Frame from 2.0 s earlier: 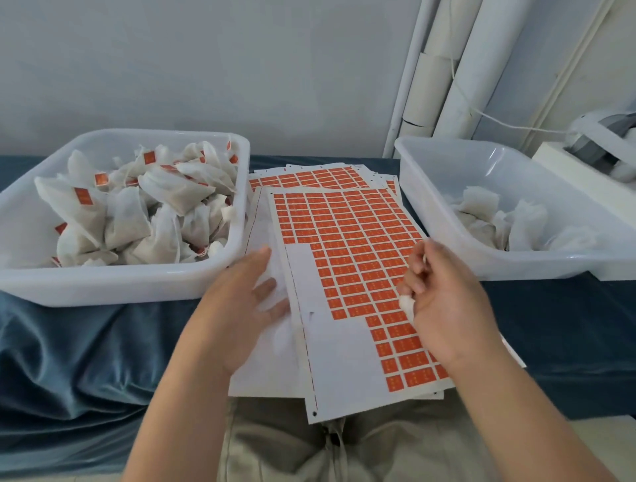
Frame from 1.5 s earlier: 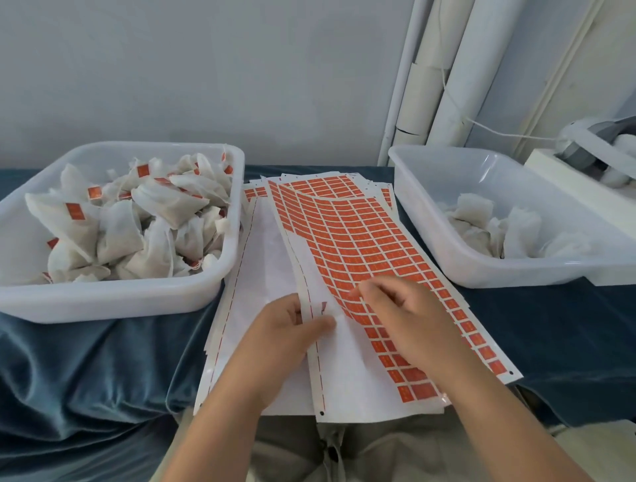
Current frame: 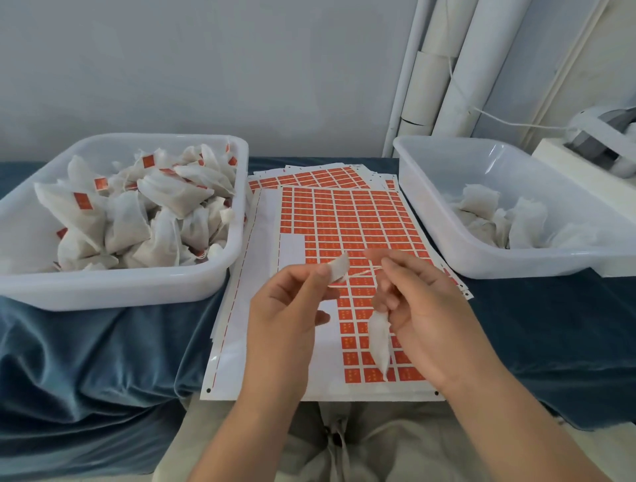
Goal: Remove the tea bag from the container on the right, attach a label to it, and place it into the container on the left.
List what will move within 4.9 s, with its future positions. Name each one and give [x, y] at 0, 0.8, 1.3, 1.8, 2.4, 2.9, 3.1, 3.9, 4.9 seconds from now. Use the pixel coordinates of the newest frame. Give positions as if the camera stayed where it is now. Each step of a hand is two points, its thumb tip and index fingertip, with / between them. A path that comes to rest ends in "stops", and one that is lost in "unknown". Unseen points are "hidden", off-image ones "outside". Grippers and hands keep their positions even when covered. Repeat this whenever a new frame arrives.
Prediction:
white tea bag: [379, 341] [354, 371] [349, 366] [353, 362] [335, 371] [330, 366] [327, 359] [308, 309] hidden
small orange label: [338, 267] [373, 309] [371, 309] [366, 300] [374, 312] [368, 309] [357, 294] [316, 235] hidden
left hand: [323, 261]/[335, 271] [359, 292]/[358, 306] [351, 287]/[357, 304] [348, 275]/[364, 291] [365, 291]/[374, 321] [360, 293]/[364, 312] [350, 280]/[360, 290] [309, 225]/[319, 240] [210, 95]/[225, 115]
right hand: [381, 260]/[362, 254] [374, 276]/[375, 230] [377, 266]/[375, 237] [379, 260]/[381, 244] [375, 268]/[375, 249] [376, 256]/[378, 231] [340, 281]/[346, 284] [362, 286]/[341, 310] [352, 308]/[354, 316]

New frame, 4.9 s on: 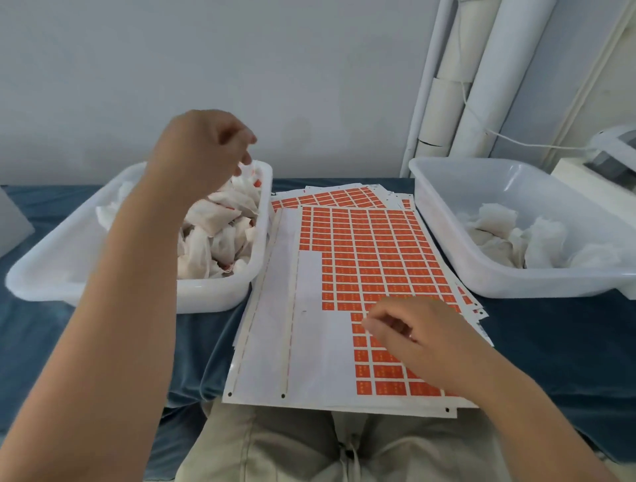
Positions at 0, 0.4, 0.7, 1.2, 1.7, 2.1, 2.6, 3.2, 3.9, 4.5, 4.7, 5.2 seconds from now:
sheet of orange labels: [368, 290] [368, 290] [368, 290] [368, 290] [368, 290] [368, 290] [368, 290] [368, 290] [366, 302] [374, 299] [376, 301] [379, 311]
white tea bag: [545, 241] [545, 241] [545, 241] [486, 213] [384, 344] [372, 340] [371, 351] [403, 337] [415, 357] hidden hidden hidden
left hand: [240, 132]/[252, 148] [361, 304]/[358, 319] [364, 307]/[367, 324] [372, 309]/[375, 328] [395, 311]/[399, 310] [370, 303]/[380, 314] [382, 305]/[392, 337] [328, 277]/[339, 279] [328, 303]/[325, 292] [345, 320]/[345, 308] [351, 323]/[355, 309] [354, 318]/[348, 307]
right hand: [363, 321]/[365, 330] [497, 233]/[483, 236] [508, 220]/[516, 259] [518, 201]/[515, 185] [396, 311]/[391, 293] [401, 318]/[415, 343] [427, 277]/[453, 301] [455, 244]/[455, 264] [390, 275]/[381, 283] [351, 314]/[352, 300] [357, 312]/[360, 300] [356, 317]/[359, 313]

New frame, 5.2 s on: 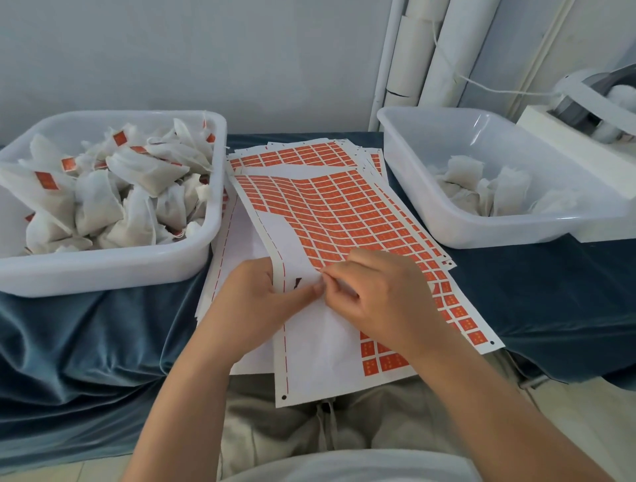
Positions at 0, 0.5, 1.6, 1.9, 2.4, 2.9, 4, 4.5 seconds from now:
sheet of orange labels: [350, 266] [331, 244] [316, 230] stops
white tea bag: hidden [409, 289] [365, 305] [332, 338] [325, 355] [311, 325] [311, 336] [310, 325]
small orange label: hidden [389, 218] [328, 262] [347, 283] [348, 296] [339, 271] [347, 283] [333, 259]
left hand: [324, 276]/[317, 265] [286, 251]/[238, 211] [336, 256]/[338, 266] [349, 276]/[360, 280] [352, 290]/[363, 308] [303, 244]/[347, 289] [342, 260]/[346, 302] [324, 244]/[340, 260]
right hand: [326, 275]/[329, 271] [410, 205]/[400, 210] [360, 252]/[347, 224] [352, 253]/[342, 227] [344, 260]/[333, 233] [359, 237]/[346, 228] [353, 236]/[349, 215] [323, 264]/[324, 279]

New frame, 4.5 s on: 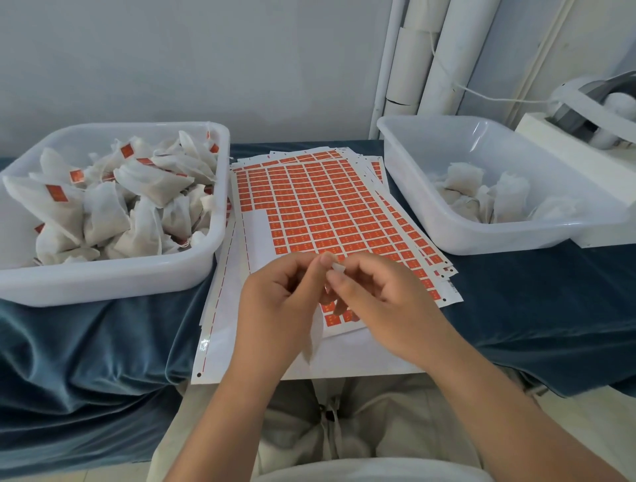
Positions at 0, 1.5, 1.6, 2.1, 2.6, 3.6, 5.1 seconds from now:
white tea bag: [510, 197] [510, 197] [510, 197] [510, 197] hidden hidden [326, 293]
left hand: [327, 254]/[342, 268] [124, 63]/[114, 72] [144, 149]/[146, 157] [246, 142]/[243, 165] [334, 288]/[326, 302] [334, 284]/[327, 304] [358, 268]/[355, 286]
right hand: [326, 273]/[327, 287] [357, 262]/[352, 303] [354, 266]/[352, 306] [338, 280]/[352, 306] [487, 184]/[469, 182] [511, 202]/[504, 183] [365, 266]/[377, 292]

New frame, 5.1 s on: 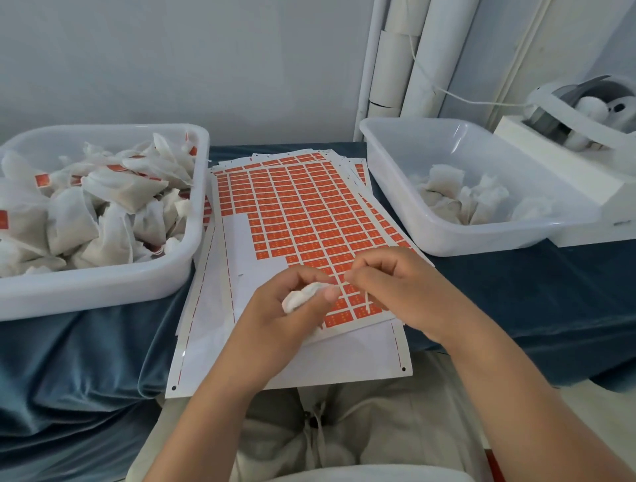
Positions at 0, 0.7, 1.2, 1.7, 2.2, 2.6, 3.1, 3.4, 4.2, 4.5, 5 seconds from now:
sheet of orange labels: [296, 244] [296, 244] [296, 244] [296, 244] [296, 244] [296, 244] [305, 231] [307, 225] [309, 229] stops
white tea bag: [306, 298] [311, 308] [314, 311] [329, 331] [363, 354] [372, 356] [374, 367] [371, 365] [373, 362] [381, 360] [380, 363]
left hand: [335, 274]/[334, 292] [342, 289]/[346, 306] [330, 277]/[332, 305] [339, 277]/[342, 317] [309, 326]/[276, 279] [320, 334]/[302, 284] [289, 267]/[223, 261] [269, 250]/[280, 252] [303, 275]/[306, 259] [298, 273]/[299, 254] [303, 277]/[303, 255]
right hand: [344, 270]/[357, 296] [361, 245]/[387, 264] [359, 245]/[381, 263] [369, 222]/[376, 247] [335, 253]/[321, 258] [344, 241]/[335, 254] [321, 276]/[318, 278] [324, 272]/[321, 259] [311, 282]/[319, 287] [315, 286]/[320, 279] [317, 277]/[319, 282]

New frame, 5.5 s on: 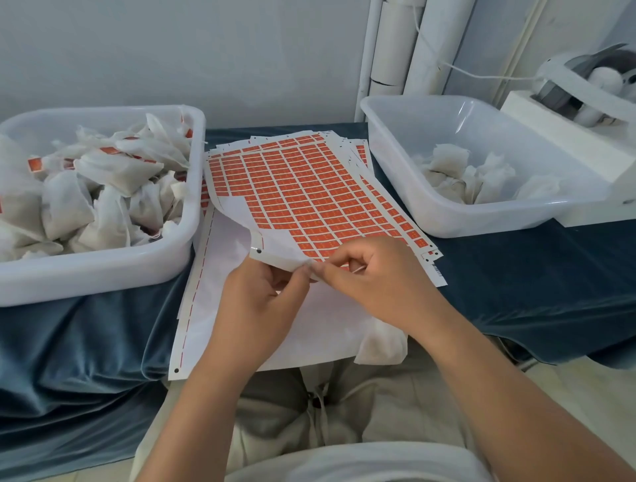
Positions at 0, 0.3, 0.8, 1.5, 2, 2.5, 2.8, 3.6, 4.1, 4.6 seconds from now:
white tea bag: [382, 344] [381, 345] [380, 344] [381, 351] [380, 340] [383, 332] [370, 338] [354, 328] [319, 351] [322, 342]
small orange label: hidden hidden hidden hidden hidden [359, 225] [337, 232] [321, 267] [339, 292] [332, 291]
left hand: [311, 260]/[319, 235] [300, 258]/[308, 233] [310, 271]/[300, 237] [297, 265]/[296, 244] [274, 257]/[268, 241] [272, 252]/[269, 243] [316, 267]/[333, 271] [314, 265]/[320, 270] [321, 288]/[336, 298] [317, 286]/[334, 297]
right hand: [315, 264]/[317, 268] [322, 261]/[321, 266] [325, 265]/[325, 279] [299, 266]/[305, 260] [333, 229]/[323, 247] [365, 211]/[362, 211] [349, 219]/[340, 225] [332, 244]/[316, 226] [321, 254]/[306, 229] [328, 249]/[308, 240]

